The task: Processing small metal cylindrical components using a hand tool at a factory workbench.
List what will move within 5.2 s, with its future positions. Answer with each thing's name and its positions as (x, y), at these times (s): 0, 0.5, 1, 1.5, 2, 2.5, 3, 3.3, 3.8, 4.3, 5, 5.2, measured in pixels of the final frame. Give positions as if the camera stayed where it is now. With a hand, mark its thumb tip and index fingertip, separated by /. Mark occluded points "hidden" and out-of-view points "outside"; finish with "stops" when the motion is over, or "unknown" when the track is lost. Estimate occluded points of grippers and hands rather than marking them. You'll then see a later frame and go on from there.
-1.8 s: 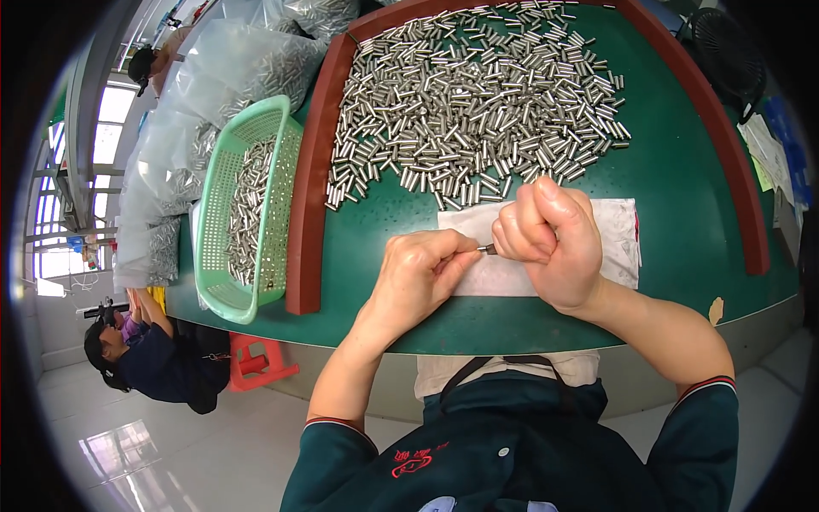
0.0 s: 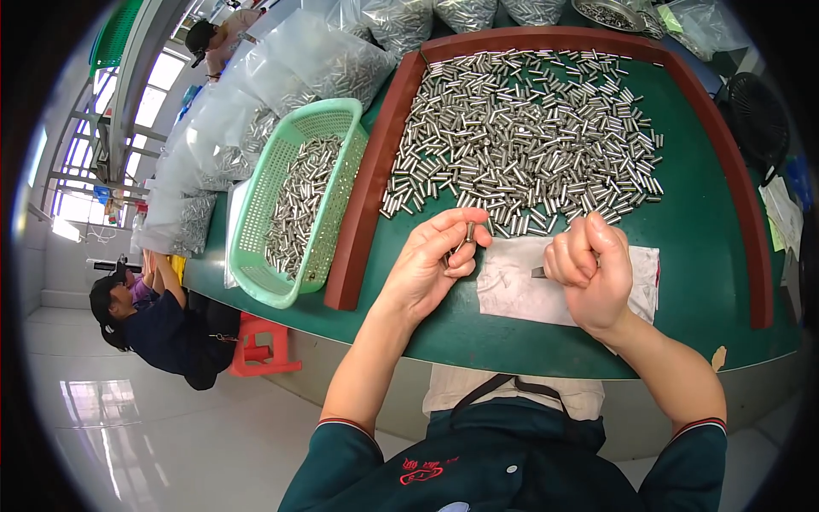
small steel pin: hidden hidden hidden (490, 216) (477, 207) (486, 209) (488, 216) (521, 262) (526, 269) (525, 268) (499, 229) (515, 244)
left hand: (463, 224)/(481, 215) (302, 203)/(311, 177) (450, 208)/(450, 198) (483, 216)/(478, 209) (466, 203)/(482, 197) (478, 213)/(487, 203) (484, 224)/(490, 213) (510, 268)/(508, 259) (513, 270)/(510, 266) (513, 269)/(510, 265) (492, 229)/(493, 227) (507, 250)/(504, 236)

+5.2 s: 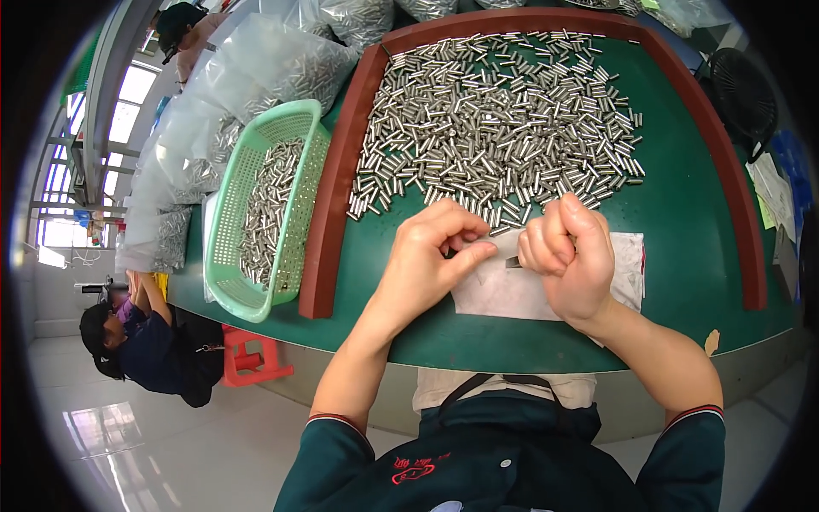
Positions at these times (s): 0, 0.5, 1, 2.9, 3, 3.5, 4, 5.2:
flat metal scraper tool: (513, 262) (512, 262) (510, 263) (513, 261) (512, 263) (515, 262) (511, 258) (539, 271)
small steel pin: hidden hidden hidden (475, 227) (472, 226) (496, 258) (498, 259) (432, 199)
left hand: (480, 245)/(476, 230) (433, 198)/(440, 197) (451, 216)/(431, 225) (461, 230)/(459, 225) (460, 231)/(459, 223) (483, 258)/(477, 256) (487, 260)/(479, 259) (420, 197)/(437, 194)
right hand: (565, 199)/(567, 258) (567, 197)/(568, 257) (567, 193)/(570, 255) (563, 195)/(568, 255) (563, 195)/(568, 256) (570, 205)/(574, 266) (567, 194)/(570, 259) (491, 351)/(515, 343)

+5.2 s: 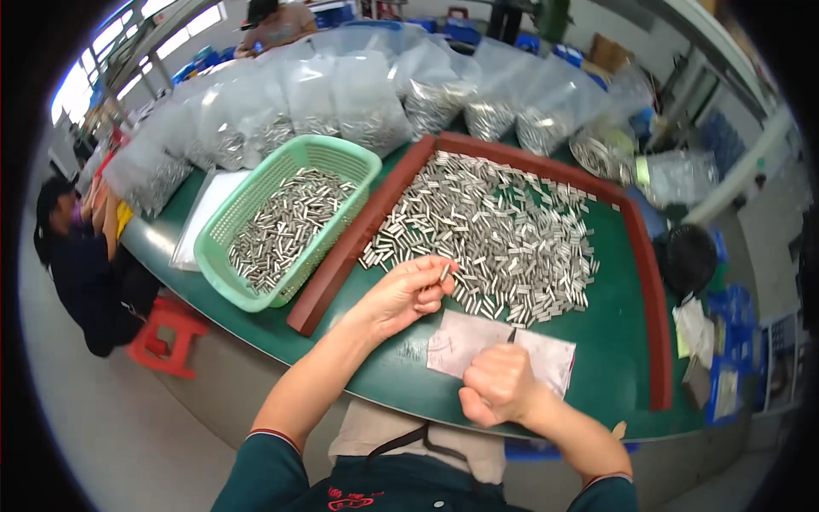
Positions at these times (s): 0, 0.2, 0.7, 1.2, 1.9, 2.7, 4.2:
flat metal scraper tool: (512, 338) (513, 336) (552, 358) (542, 372) (542, 372) (542, 372) (497, 353)
small steel pin: (445, 271) (443, 262) hidden hidden hidden hidden (456, 285)
left hand: (439, 267)/(450, 269) (435, 259)/(451, 266) (435, 252)/(448, 268) (431, 257)/(441, 274) (429, 262)/(438, 277) (427, 253)/(438, 268) (447, 288)/(449, 282)
right hand: (460, 391)/(481, 388) (460, 386)/(477, 384) (506, 413)/(514, 403) outside outside (555, 480)/(553, 478) (535, 318)/(538, 351)

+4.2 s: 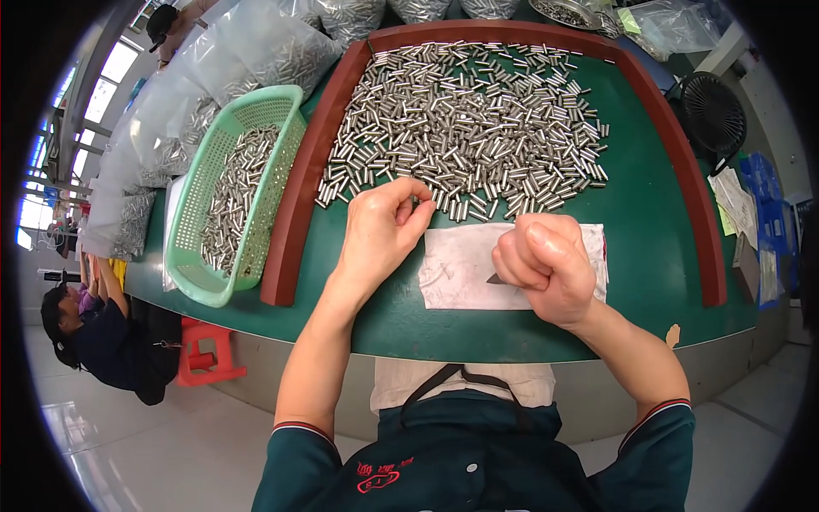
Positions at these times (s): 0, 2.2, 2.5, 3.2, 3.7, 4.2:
flat metal scraper tool: (495, 279) (487, 245) (484, 253) (489, 249) stops
small steel pin: (430, 200) (460, 247) (457, 251) (431, 200) (423, 200) (418, 200)
left hand: (419, 207)/(419, 199) (445, 251)/(442, 247) (450, 258)/(446, 246) (422, 199)/(433, 186) (416, 199)/(422, 187) (407, 197)/(421, 187)
right hand: (530, 227)/(547, 271) (540, 172)/(541, 231) (525, 193)/(532, 248) (538, 188)/(542, 244) stops

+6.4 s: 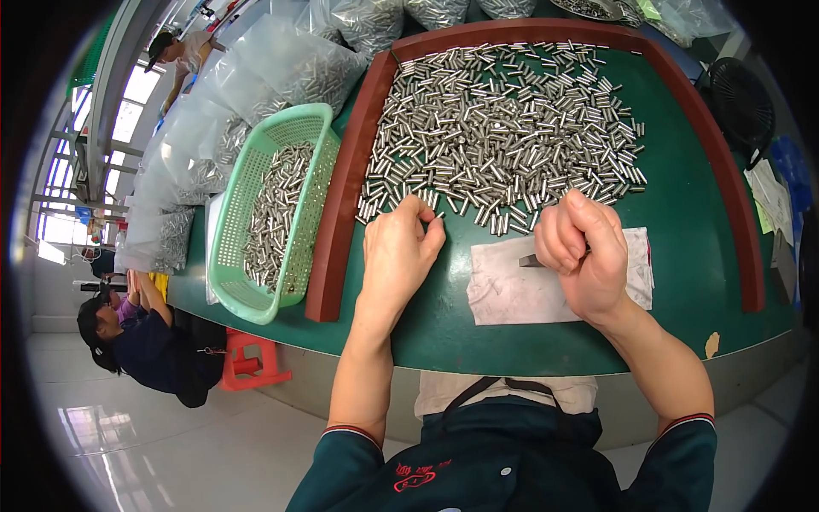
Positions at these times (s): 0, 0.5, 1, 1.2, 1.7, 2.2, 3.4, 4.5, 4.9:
small steel pin: (439, 216) (463, 216) (461, 218) (484, 227) (507, 263) (506, 261) (470, 219) (475, 229) (463, 221)
left hand: (432, 224)/(421, 224) (451, 215)/(461, 207) (451, 214)/(464, 211) (480, 231)/(481, 229) (495, 266)/(489, 264) (492, 267)/(487, 263) (457, 219)/(470, 215) (468, 229)/(469, 233) (456, 218)/(466, 214)
right hand: (570, 194)/(580, 253) (571, 194)/(581, 254) (569, 195)/(579, 255) (581, 197)/(572, 265) (600, 193)/(589, 262) unknown

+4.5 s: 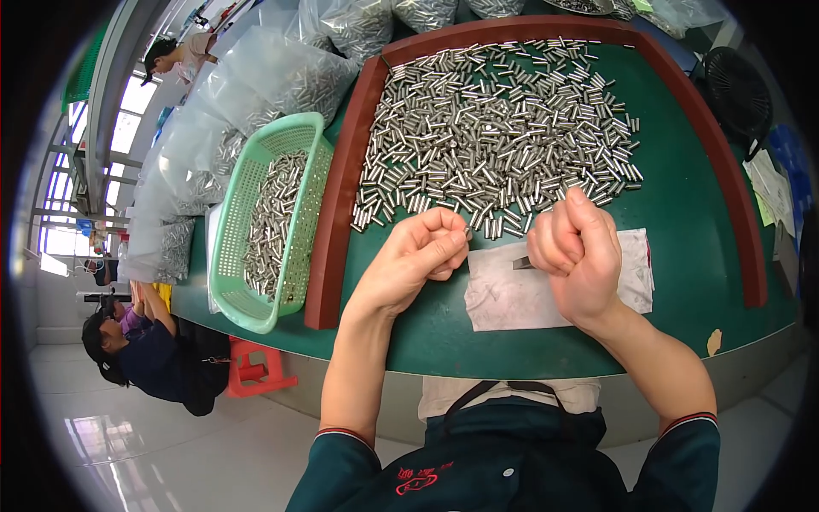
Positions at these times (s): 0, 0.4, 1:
left hand: (459, 235)/(461, 237) (447, 223)/(458, 218) (425, 203)/(435, 222)

